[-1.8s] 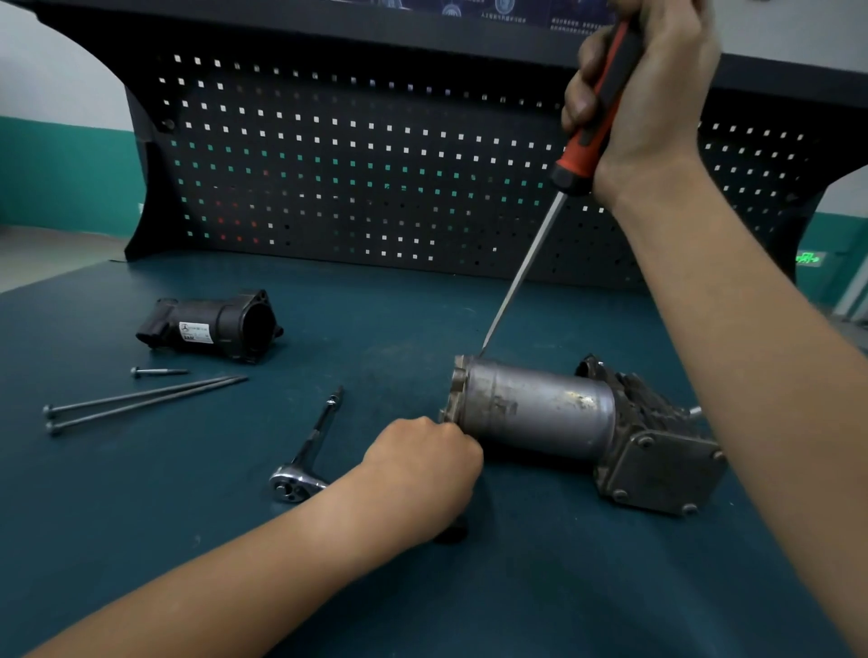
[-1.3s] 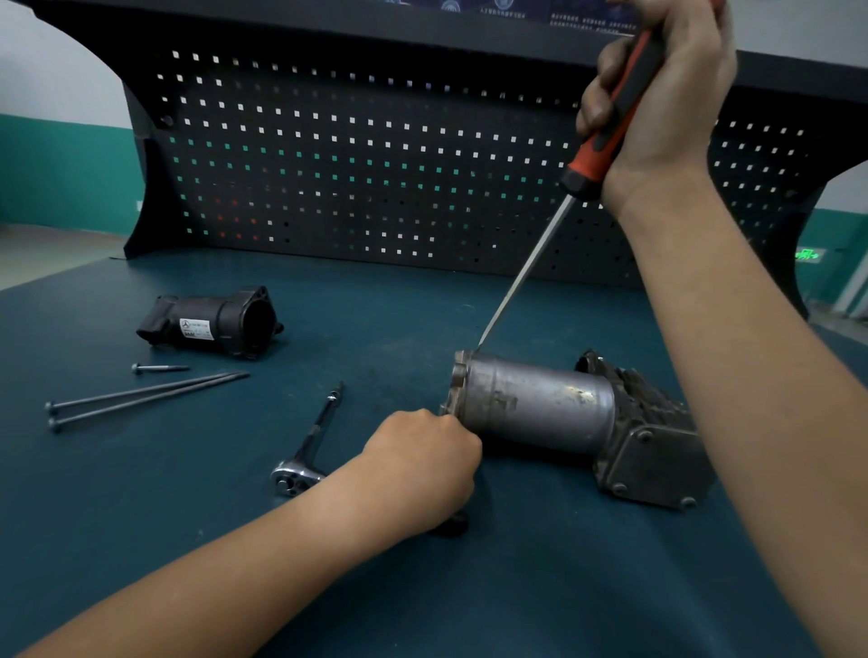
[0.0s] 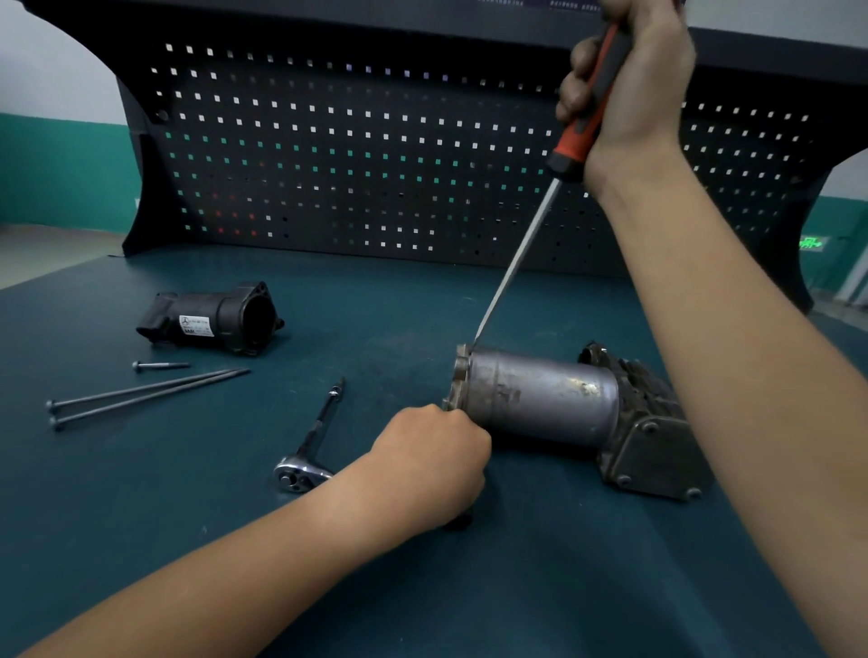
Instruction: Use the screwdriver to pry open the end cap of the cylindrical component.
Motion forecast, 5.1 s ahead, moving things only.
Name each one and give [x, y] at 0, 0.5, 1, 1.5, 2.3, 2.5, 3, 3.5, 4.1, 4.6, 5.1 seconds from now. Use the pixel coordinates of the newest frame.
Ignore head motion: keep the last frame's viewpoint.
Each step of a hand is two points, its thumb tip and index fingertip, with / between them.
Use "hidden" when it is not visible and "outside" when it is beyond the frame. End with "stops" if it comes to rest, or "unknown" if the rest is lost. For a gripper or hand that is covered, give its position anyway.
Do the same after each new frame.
red and black screwdriver: hidden hidden hidden hidden [560, 233] [555, 225] [542, 232] [550, 226] [563, 226] [565, 223] [655, 247]

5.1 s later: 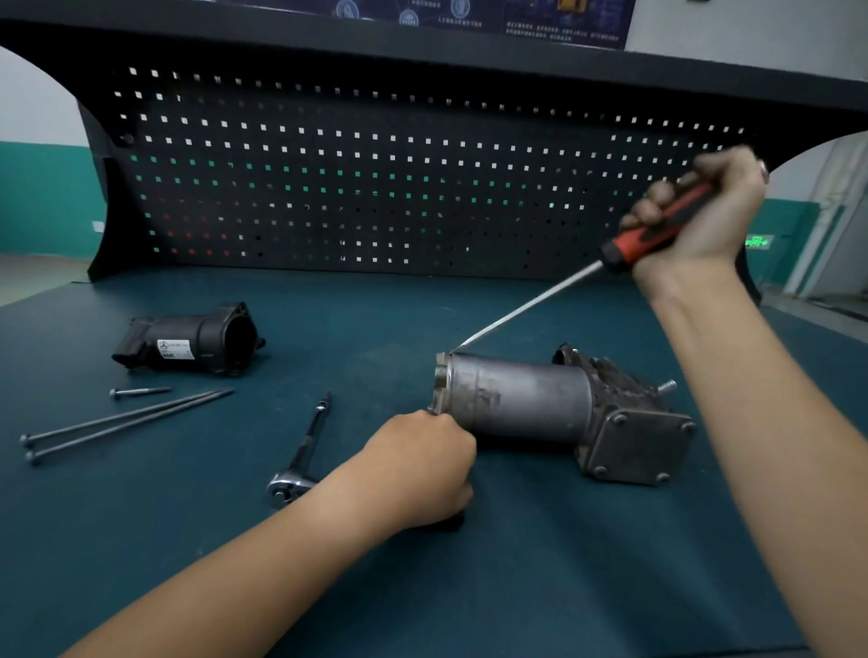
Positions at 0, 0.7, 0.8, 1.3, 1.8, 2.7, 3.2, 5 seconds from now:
red and black screwdriver: [614, 254] [593, 239] [526, 242] [318, 288] [272, 339] [292, 353] [305, 371] [340, 318]
left hand: [460, 458]/[443, 452] [505, 269]/[513, 221] [524, 242]/[543, 203] [318, 221]/[313, 229] [286, 272]/[284, 322] [352, 321]/[354, 356] [377, 342]/[388, 388] [406, 260]/[437, 307]
right hand: [684, 161]/[691, 182] [617, 63]/[650, 86] [489, 81]/[534, 105] [448, 401]/[473, 317] [468, 437]/[461, 354] [470, 434]/[482, 369] stops

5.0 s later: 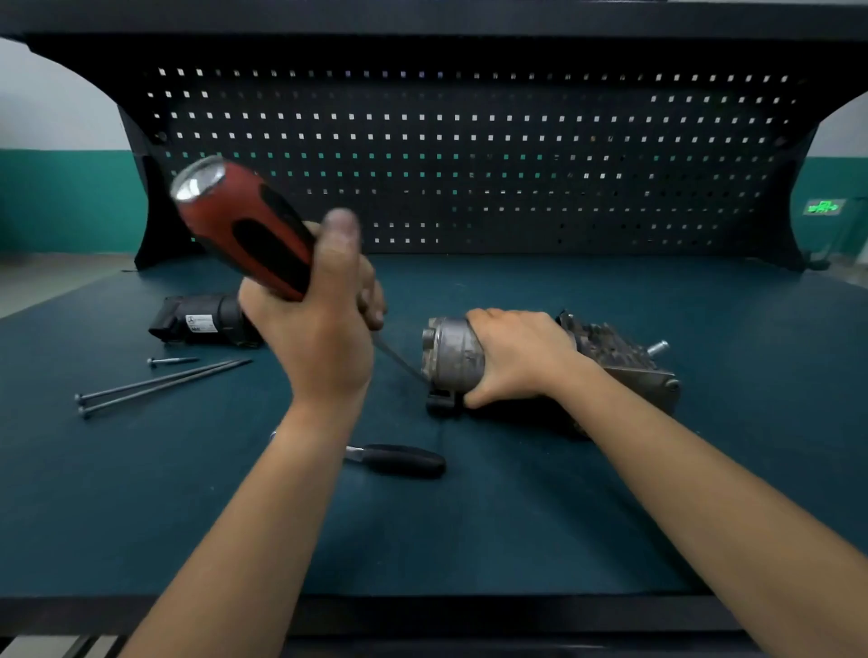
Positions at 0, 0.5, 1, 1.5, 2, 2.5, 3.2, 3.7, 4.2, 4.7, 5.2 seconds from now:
red and black screwdriver: [285, 265] [352, 268] [403, 270] [335, 241] [327, 287] [433, 359] [476, 297] [497, 287] [522, 314] stops
round metal end cap: [430, 351] [430, 351] [430, 351] [430, 351] [430, 351] [430, 351] [371, 325] [349, 302] [50, 436] [82, 384] [80, 374]

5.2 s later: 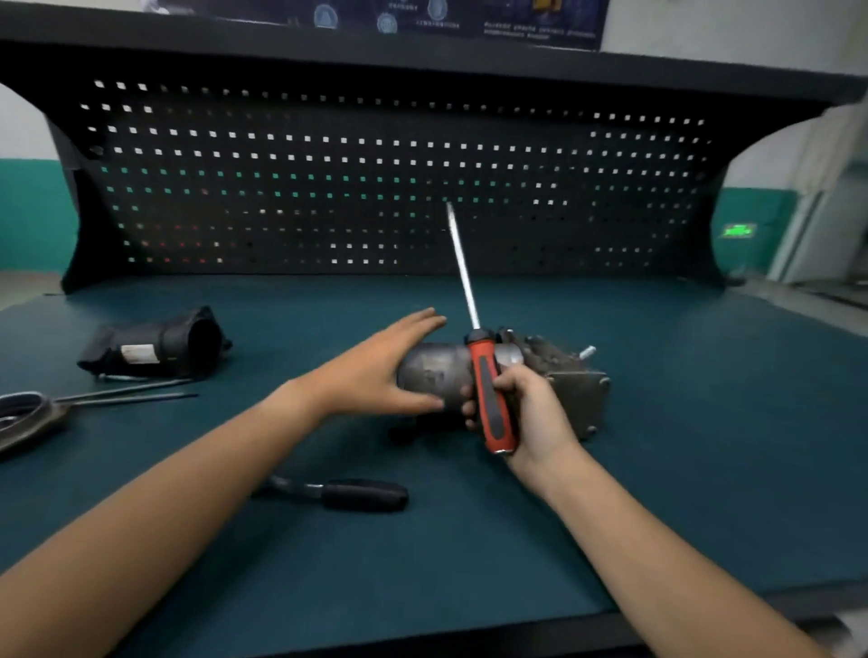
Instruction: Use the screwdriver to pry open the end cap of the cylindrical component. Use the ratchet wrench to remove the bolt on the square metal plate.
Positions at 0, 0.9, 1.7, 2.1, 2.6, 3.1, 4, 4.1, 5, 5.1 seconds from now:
red and black screwdriver: [480, 342] [635, 370] [624, 380] stops
gray cylindrical motor with square plate: [499, 380] [428, 355] [413, 356] [409, 354] [422, 361] [420, 361] [408, 355] [409, 357] [402, 346] [403, 345]
left hand: [437, 406]/[442, 321] [413, 382]/[370, 348] [336, 374]/[347, 379] [331, 375]/[336, 386] [369, 394]/[378, 382] [375, 391]/[354, 412] [418, 400]/[348, 372] [429, 402]/[356, 373] [333, 334]/[320, 322] [348, 334]/[339, 362]
right hand: [486, 380]/[467, 374] [631, 374]/[640, 394] [557, 356]/[560, 339] [383, 415]/[419, 385] [428, 425]/[451, 391] [438, 445]/[453, 391] [442, 348]/[451, 341] [471, 326]/[479, 308] [448, 356]/[454, 318] [457, 349]/[469, 312]

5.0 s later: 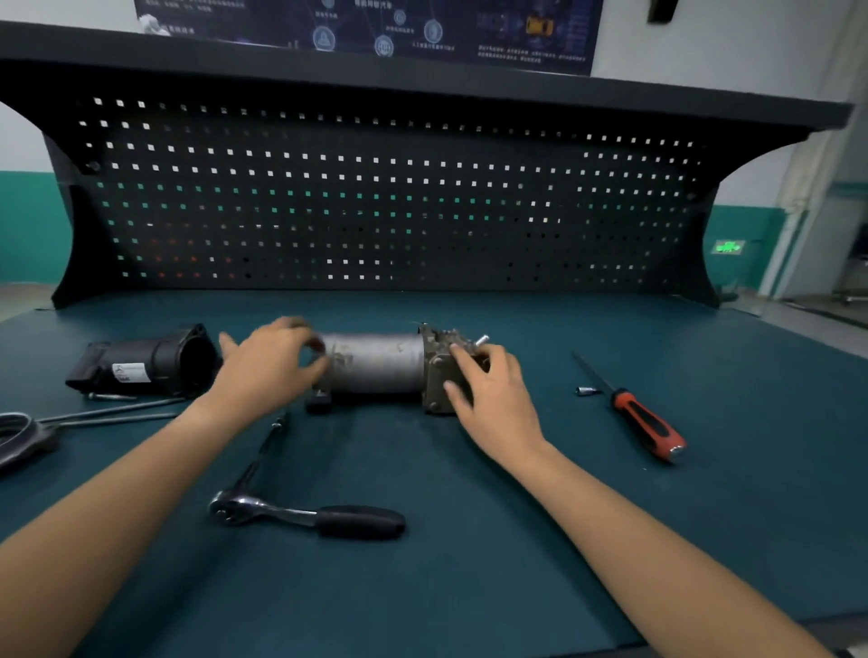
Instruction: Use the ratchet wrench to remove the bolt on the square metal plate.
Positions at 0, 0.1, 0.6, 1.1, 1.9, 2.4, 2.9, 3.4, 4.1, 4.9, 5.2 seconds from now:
gray cylindrical motor with square plate: [400, 366] [401, 366] [403, 365] [380, 360] [380, 360] [380, 360] [380, 360] [380, 360] [380, 360] [380, 360] [387, 364]
ratchet wrench with black handle: [305, 518] [305, 518] [305, 518] [330, 511] [255, 399] [288, 407] [267, 407] [324, 411] [378, 419] [355, 433] [349, 433]
left hand: [330, 354]/[317, 341] [345, 355]/[336, 383] [345, 426]/[354, 383] [362, 529]/[367, 500] [264, 318]/[267, 371] [246, 322]/[278, 366] [219, 323]/[253, 367] [342, 347]/[368, 390] [423, 373]/[429, 416] [341, 343]/[368, 414] [321, 343]/[337, 407]
right hand: [446, 376]/[453, 337] [456, 369]/[468, 332] [481, 367]/[486, 350] [462, 369]/[466, 350] [397, 391]/[383, 413] [410, 382]/[391, 375] [397, 375]/[382, 378] [409, 376]/[390, 379] [406, 378]/[382, 388] [412, 381]/[390, 392] [461, 358]/[457, 351]

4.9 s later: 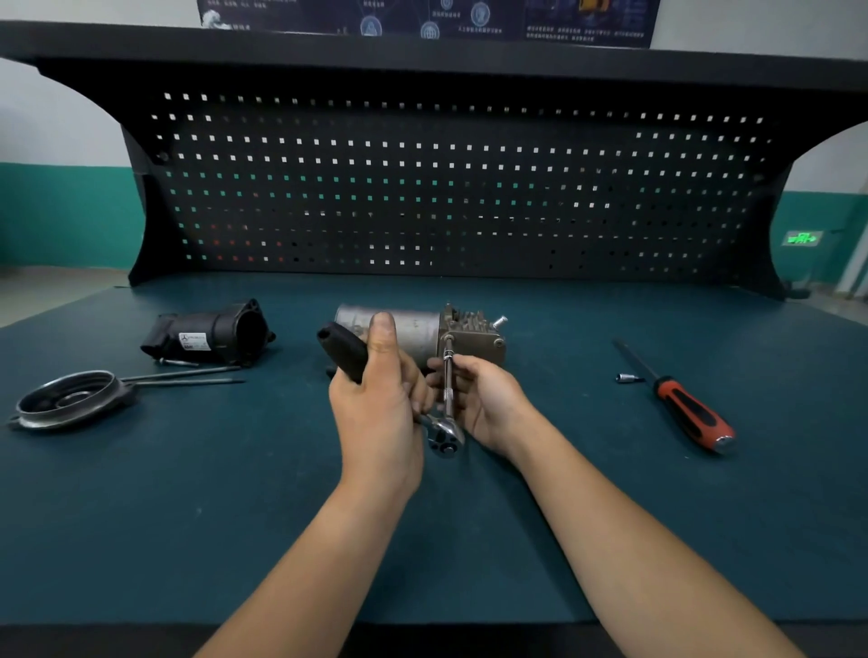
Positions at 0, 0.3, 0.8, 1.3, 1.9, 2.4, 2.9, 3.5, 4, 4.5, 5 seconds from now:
gray cylindrical motor with square plate: [422, 336] [425, 340] [423, 345] [422, 342] [446, 346] [387, 336] [458, 350] [423, 343] stops
ratchet wrench with black handle: [393, 393] [388, 395] [346, 394] [472, 454] [410, 357] [458, 349] [442, 335] [331, 380] [374, 389] [383, 391] [388, 387]
left hand: [383, 310]/[406, 375] [364, 311]/[377, 370] [329, 308]/[326, 357] [544, 448]/[495, 460] [403, 268]/[426, 295] [534, 301]/[499, 336] [470, 285]/[476, 333] [267, 272]/[298, 309] [317, 278]/[362, 340] [328, 306]/[380, 359] [345, 301]/[394, 353]
right hand: [448, 358]/[427, 367] [498, 337]/[494, 330] [483, 348]/[483, 334] [478, 349]/[481, 340] [485, 339]/[481, 338] [484, 334]/[484, 340] [488, 333]/[483, 335] [489, 331]/[486, 333] [491, 332]/[493, 326] [448, 354]/[427, 365] [443, 357]/[422, 365]

